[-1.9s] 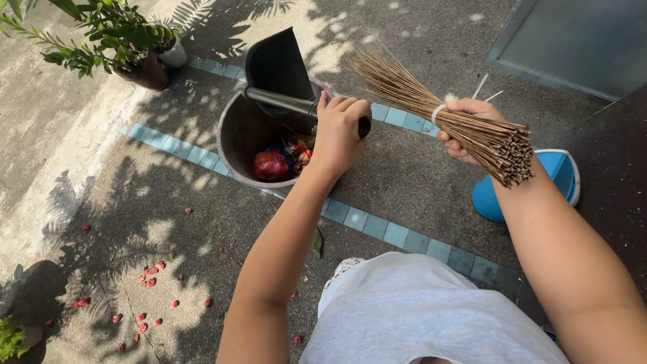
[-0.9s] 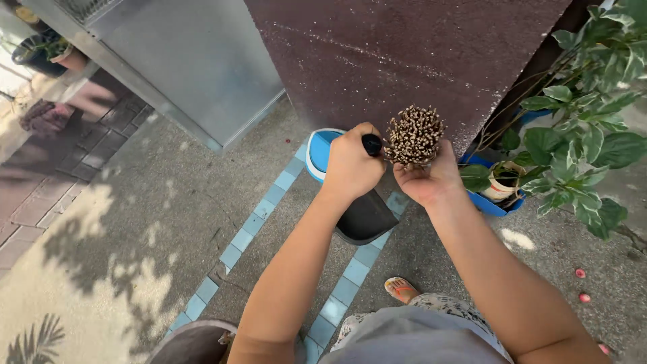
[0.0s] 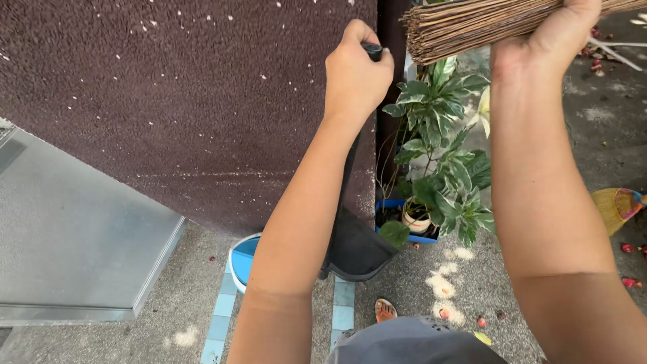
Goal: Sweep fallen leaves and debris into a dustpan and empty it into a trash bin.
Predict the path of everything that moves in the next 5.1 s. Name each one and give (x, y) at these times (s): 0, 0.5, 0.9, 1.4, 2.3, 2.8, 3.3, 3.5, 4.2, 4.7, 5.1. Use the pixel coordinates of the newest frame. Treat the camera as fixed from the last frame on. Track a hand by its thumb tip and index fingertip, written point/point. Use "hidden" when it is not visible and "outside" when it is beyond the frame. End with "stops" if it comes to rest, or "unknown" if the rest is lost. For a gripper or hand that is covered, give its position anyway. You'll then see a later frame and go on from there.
black long-handled dustpan: (354, 243) (359, 188) (355, 181) (389, 188) (574, 242) (643, 148) outside outside outside outside outside
brown stick broom: (441, 106) outside outside (551, 81) outside outside outside outside outside outside outside
left hand: (382, 54)/(375, 54) (362, 24)/(353, 28) (359, 25)/(350, 28) (424, 58)/(411, 62) (603, 213)/(615, 205) (625, 137)/(642, 128) (644, 43)/outside (646, 20)/outside outside outside outside

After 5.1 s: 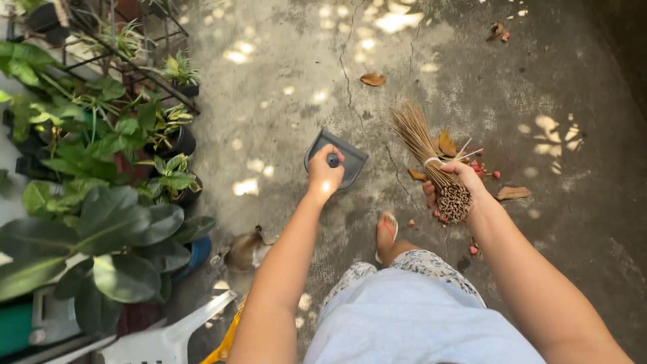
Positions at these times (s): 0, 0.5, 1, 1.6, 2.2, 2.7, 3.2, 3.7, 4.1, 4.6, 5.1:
black long-handled dustpan: (341, 157) (352, 64) (355, 45) outside outside outside (522, 64) (523, 105) (518, 100) (524, 85) (516, 55)
brown stick broom: (433, 164) (421, 72) (385, 65) (456, 29) outside (509, 37) (497, 92) (512, 131) (522, 148) (512, 124) (517, 65)
pile of dry leaves and pink fruit: (467, 177) (467, 177) (467, 177) (467, 177) (467, 177) (467, 177) (467, 177) (470, 185) (471, 171) (462, 193) (462, 193)
orange-brown dry leaf: (372, 80) (372, 80) (369, 79) (418, 61) (461, 37) (481, 49) (467, 123) (470, 147) (463, 143) (466, 134) hidden
left hand: (339, 170)/(343, 164) (356, 87)/(359, 80) (354, 64)/(357, 57) (414, 22)/(420, 14) outside outside (485, 66)/(490, 66) (474, 103)/(481, 105) (491, 89)/(496, 92) (502, 81)/(507, 85) (483, 41)/(488, 41)
right hand: (445, 169)/(429, 176) (420, 87)/(419, 100) (376, 76)/(387, 87) (451, 42)/(458, 56) (500, 10)/(509, 18) (496, 38)/(498, 54) (485, 84)/(481, 104) (495, 126)/(492, 145) (502, 140)/(503, 160) (487, 111)/(483, 130) (501, 59)/(500, 82)

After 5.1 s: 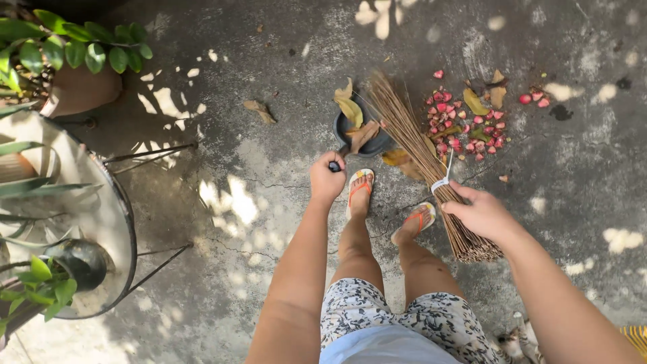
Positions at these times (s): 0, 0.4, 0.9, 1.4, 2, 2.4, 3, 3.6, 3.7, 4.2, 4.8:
black long-handled dustpan: (359, 127) (311, 146) (275, 168) (243, 172) (260, 139) (260, 129) (293, 125) (375, 139) (399, 137) (406, 124) (439, 124)
brown stick broom: (427, 167) (362, 109) (333, 176) (277, 149) (268, 75) (295, 112) (356, 140) (444, 189) (472, 185) (556, 208) (457, 198)
pile of dry leaves and pink fruit: (463, 123) (463, 123) (463, 123) (463, 123) (463, 123) (463, 123) (463, 123) (463, 123) (463, 123) (463, 123) (450, 121)
left hand: (339, 171)/(343, 169) (303, 189)/(304, 185) (280, 210)/(278, 209) (257, 202)/(254, 197) (282, 170)/(281, 163) (290, 147)/(292, 140) (304, 170)/(307, 168) (352, 190)/(359, 190) (363, 187)/(370, 187) (354, 152)/(367, 155) (419, 152)/(430, 155)
right hand: (444, 210)/(451, 188) (371, 143)/(380, 120) (350, 209)/(357, 181) (292, 173)/(298, 152) (283, 98)/(291, 71) (314, 148)/(323, 132) (362, 175)/(376, 157) (452, 236)/(467, 217) (473, 242)/(486, 229) (535, 238)/(536, 247) (428, 232)/(439, 231)

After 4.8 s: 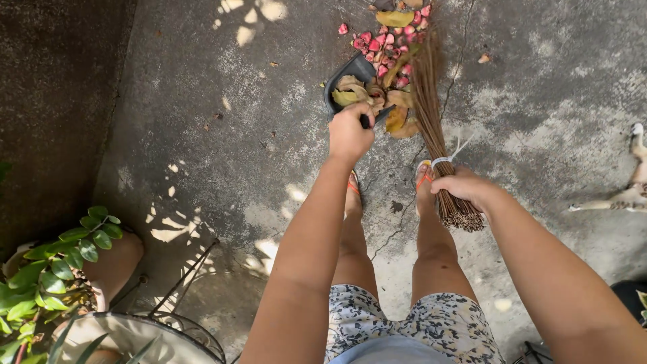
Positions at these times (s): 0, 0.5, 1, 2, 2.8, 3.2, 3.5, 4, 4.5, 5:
black long-handled dustpan: (356, 93) (352, 93) (369, 94) (366, 88) (352, 103) (353, 104) (352, 98) (344, 113) (346, 123) (395, 125)
brown stick broom: (435, 136) (386, 168) (534, 55) (493, 97) (440, 144) (505, 47) (441, 85) (395, 165) (391, 180) (483, 193)
pile of dry leaves and pink fruit: (389, 59) (385, 66) (385, 69) (378, 75) (372, 89) (371, 95) (365, 95) (362, 97) (365, 98) (389, 75)
left hand: (362, 130)/(372, 126) (346, 134)/(353, 132) (339, 141)/(348, 134) (349, 149)/(355, 145) (362, 143)/(371, 135) (345, 149)/(354, 139) (355, 146)/(365, 139) (340, 165)/(349, 156) (352, 180)/(349, 167) (399, 172)/(400, 153)
right hand: (430, 191)/(446, 176) (387, 227)/(409, 205) (525, 95)/(553, 65) (513, 158)/(519, 119) (466, 178)/(471, 158) (501, 73)/(513, 55) (448, 124)/(461, 108) (402, 216)/(417, 190) (395, 234)/(414, 203) (483, 236)/(503, 210)

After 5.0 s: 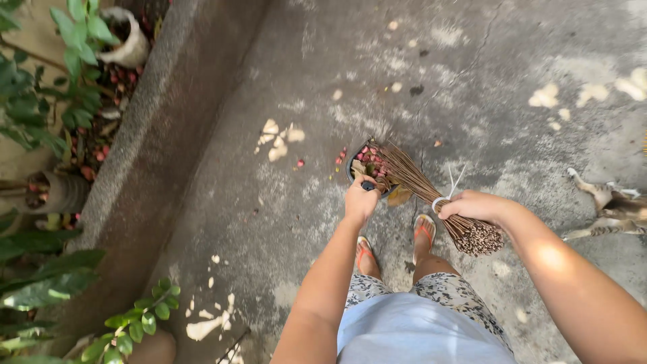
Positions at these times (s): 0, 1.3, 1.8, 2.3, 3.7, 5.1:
black long-handled dustpan: (370, 169) outside outside outside outside outside
brown stick broom: (430, 194) outside outside outside outside outside
pile of dry leaves and pink fruit: (372, 164) outside outside outside outside outside
left hand: (380, 195)/(378, 185) outside outside outside outside outside
right hand: (434, 214)/(450, 207) outside outside outside outside outside

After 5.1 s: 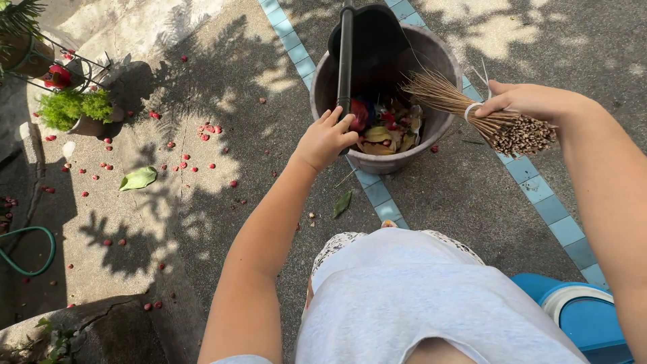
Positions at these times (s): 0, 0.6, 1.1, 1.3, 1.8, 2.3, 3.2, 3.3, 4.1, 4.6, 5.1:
black long-handled dustpan: (366, 42) (308, 72) (116, 226) (128, 320) outside outside outside outside outside outside outside
brown stick broom: (473, 111) (423, 85) (251, 109) (134, 272) outside outside outside outside outside outside outside
left hand: (343, 137)/(351, 139) (298, 156)/(307, 147) (168, 258)/(157, 249) (161, 338)/(144, 327) outside outside outside outside outside outside outside
right hand: (477, 118)/(489, 86) (478, 79)/(445, 65) (221, 75)/(269, 117) (60, 279)/(104, 246) outside outside outside outside outside outside outside

